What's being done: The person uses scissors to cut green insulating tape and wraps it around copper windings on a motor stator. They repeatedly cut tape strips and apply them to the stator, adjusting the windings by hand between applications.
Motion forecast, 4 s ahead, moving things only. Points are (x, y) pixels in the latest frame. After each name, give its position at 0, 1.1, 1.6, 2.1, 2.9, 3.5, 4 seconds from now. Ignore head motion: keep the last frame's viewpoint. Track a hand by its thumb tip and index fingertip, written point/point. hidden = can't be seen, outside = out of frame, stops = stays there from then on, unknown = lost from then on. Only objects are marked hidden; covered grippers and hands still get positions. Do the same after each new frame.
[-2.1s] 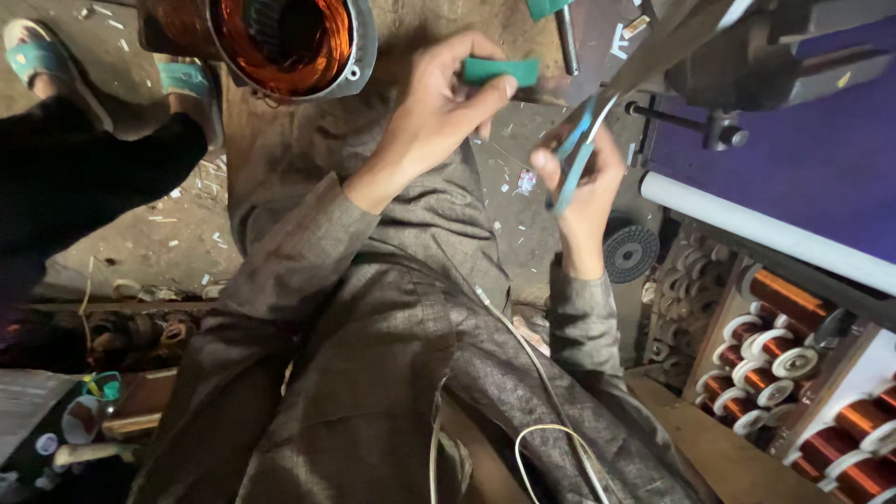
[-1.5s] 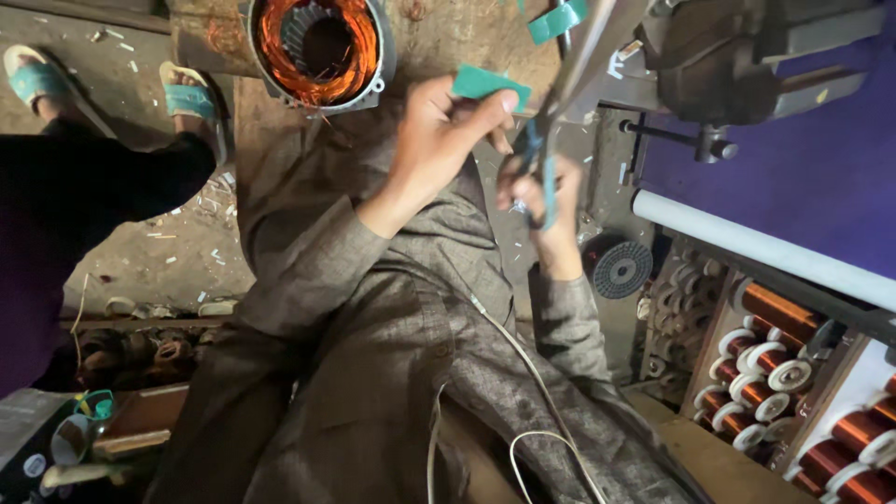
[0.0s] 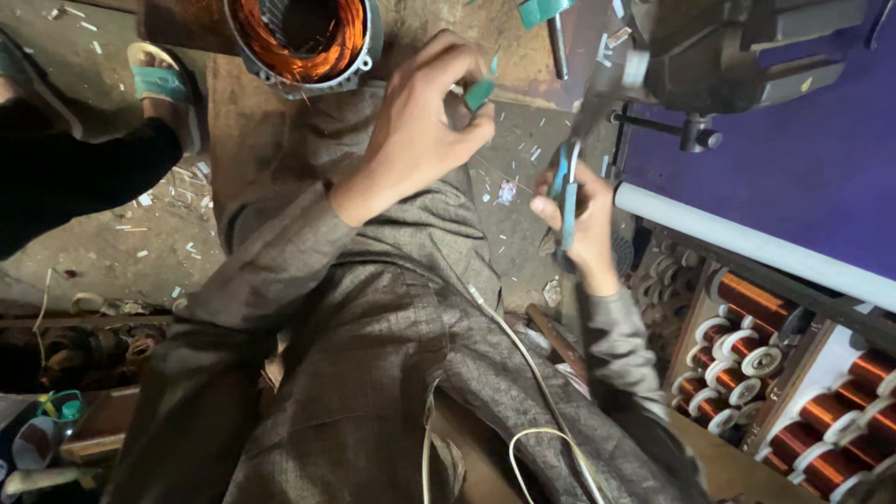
blue-handled scissors: (577, 140) (497, 146) (509, 164) (532, 175) (513, 174) (529, 105) (497, 17)
green insulating strip: (479, 92) (483, 66) (485, 81) (482, 103) (491, 129) (482, 113) (424, 145)
left hand: (485, 103)/(469, 97) (493, 77)/(498, 81) (499, 96)/(498, 101) (493, 124)/(490, 129) (491, 119)/(490, 123) (473, 113)/(475, 97) (399, 148)/(403, 126)
right hand: (526, 201)/(542, 184) (468, 217)/(470, 199) (490, 215)/(502, 213) (530, 221)/(548, 224) (496, 226)/(518, 232) (495, 169)/(507, 139) (430, 163)/(444, 133)

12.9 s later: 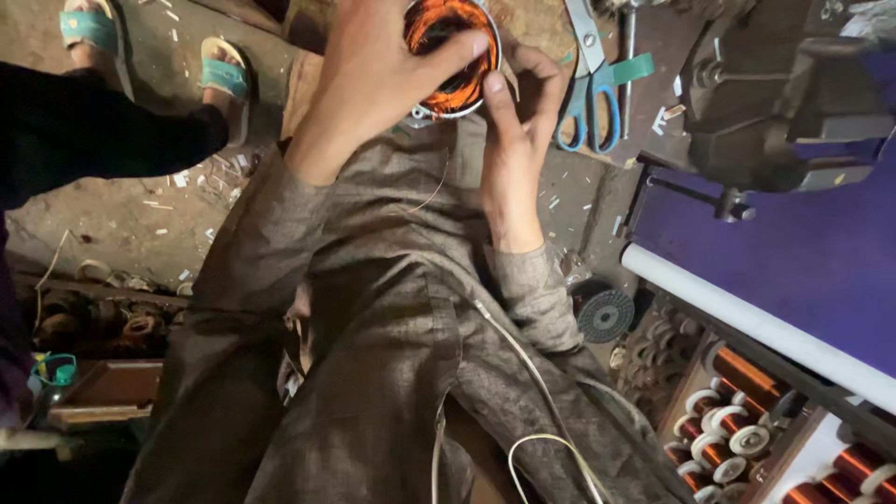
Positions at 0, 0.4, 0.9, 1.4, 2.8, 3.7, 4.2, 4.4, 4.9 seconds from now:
motor stator with copper windings: (451, 56) (454, 60) (442, 68) (451, 101) (487, 46) (476, 58) (488, 43) stops
thin copper wire strand: hidden hidden hidden hidden hidden hidden (533, 109) (545, 116) (583, 138)
left hand: (472, 42)/outside (481, 40)/(457, 14) (459, 31)/(457, 2) (482, 78)/(475, 37) (485, 166)/(404, 63) (485, 125)/(420, 10) (457, 137)/(425, 23) (378, 69)/(380, 14) (381, 145)/(372, 131)
right hand: (495, 84)/(519, 51) (498, 86)/(516, 67) (490, 82)/(499, 66) (508, 95)/(507, 81) (501, 121)/(523, 62) (525, 144)/(534, 64) (584, 142)/(585, 94) (631, 108)/(605, 110) (638, 115)/(626, 127)

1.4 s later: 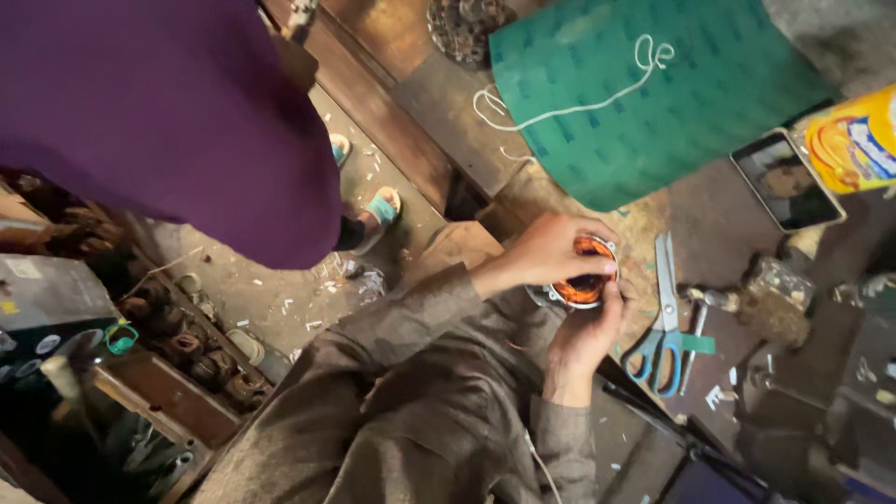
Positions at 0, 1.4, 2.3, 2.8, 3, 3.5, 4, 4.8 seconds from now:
motor stator with copper windings: (582, 272) (602, 252) (591, 256) (599, 252) stops
thin copper wire strand: hidden hidden hidden (636, 303) (641, 313) (662, 342) (676, 410) (607, 357)
left hand: (609, 269)/(612, 245) (590, 321)/(564, 238) (594, 299)/(592, 216) (576, 294)/(598, 223) (557, 232)/(567, 208) (552, 267)/(545, 259) (624, 311)/(633, 296) (620, 306)/(629, 293)
right hand: (617, 289)/(619, 280) (614, 298)/(635, 274) (625, 320)/(641, 279) (668, 339)/(675, 312) (707, 335)/(686, 330) (710, 345)/(697, 351) (735, 433)/(718, 412) (634, 323)/(631, 330)

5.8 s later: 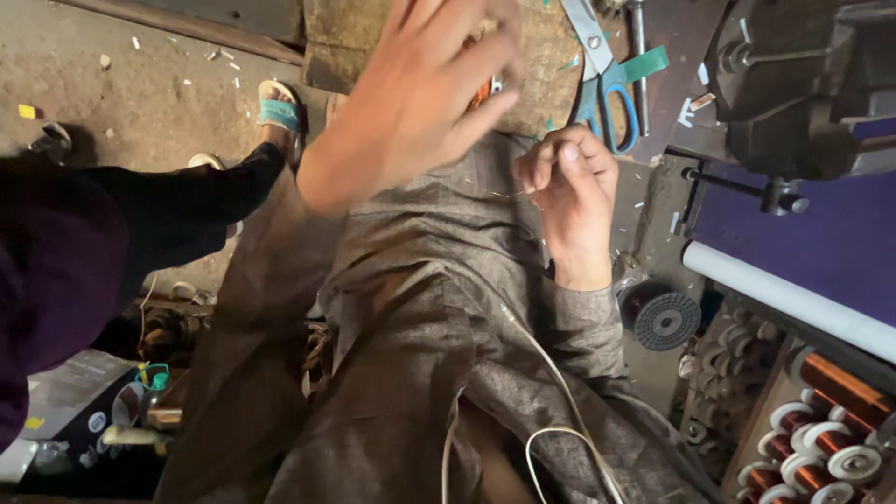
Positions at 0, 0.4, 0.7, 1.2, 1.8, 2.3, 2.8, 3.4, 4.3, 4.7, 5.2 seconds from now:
thin copper wire strand: (511, 195) (517, 207) (521, 217) (528, 234) (509, 243) (484, 214) hidden hidden hidden hidden (503, 168)
left hand: (503, 105)/(492, 85) (501, 135)/(496, 115) (476, 141)/(462, 112) (517, 195)/(525, 177) (511, 209)/(524, 190) (479, 165)/(488, 148) (431, 189)/(418, 164) (398, 180)/(379, 161) (368, 148)/(353, 136) (373, 123)/(358, 106) (327, 106)/(318, 97)
right hand: (571, 146)/(550, 157) (550, 180)/(541, 175) (547, 178)/(536, 170) (605, 134)/(580, 139) (490, 58)/(481, 68) (541, 109)/(550, 95) (530, 158)/(541, 139) (451, 208)/(453, 181) (682, 245)/(712, 201) (716, 280)/(742, 223) (606, 119)/(643, 101)

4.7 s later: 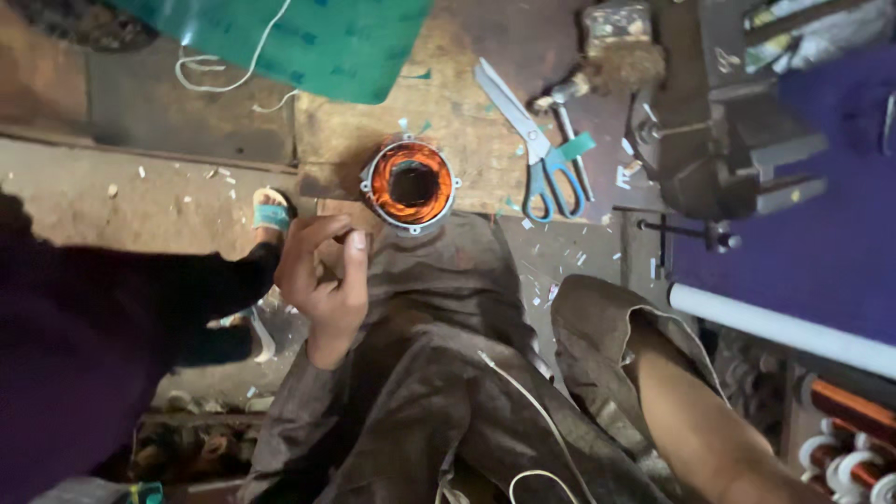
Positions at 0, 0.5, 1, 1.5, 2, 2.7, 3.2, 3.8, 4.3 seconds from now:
thin copper wire strand: hidden (453, 259) (453, 259) (439, 280) (438, 256) (435, 250) (445, 253) (432, 224) hidden
left hand: (351, 233)/(338, 223) (312, 223)/(304, 217) (315, 222)/(304, 216) (433, 301)/(418, 291) (457, 276)/(456, 270) (466, 293)/(461, 281) (471, 289)/(467, 279) (454, 294)/(443, 263) (387, 261)/(383, 250)
right hand: (652, 322)/(659, 272) (540, 203)/(565, 186) (493, 214)/(502, 204) (487, 206)/(501, 208) (469, 231)/(474, 236) (456, 263)/(463, 259) (471, 245)/(482, 246) (488, 224)/(500, 227) (488, 228)/(501, 233)

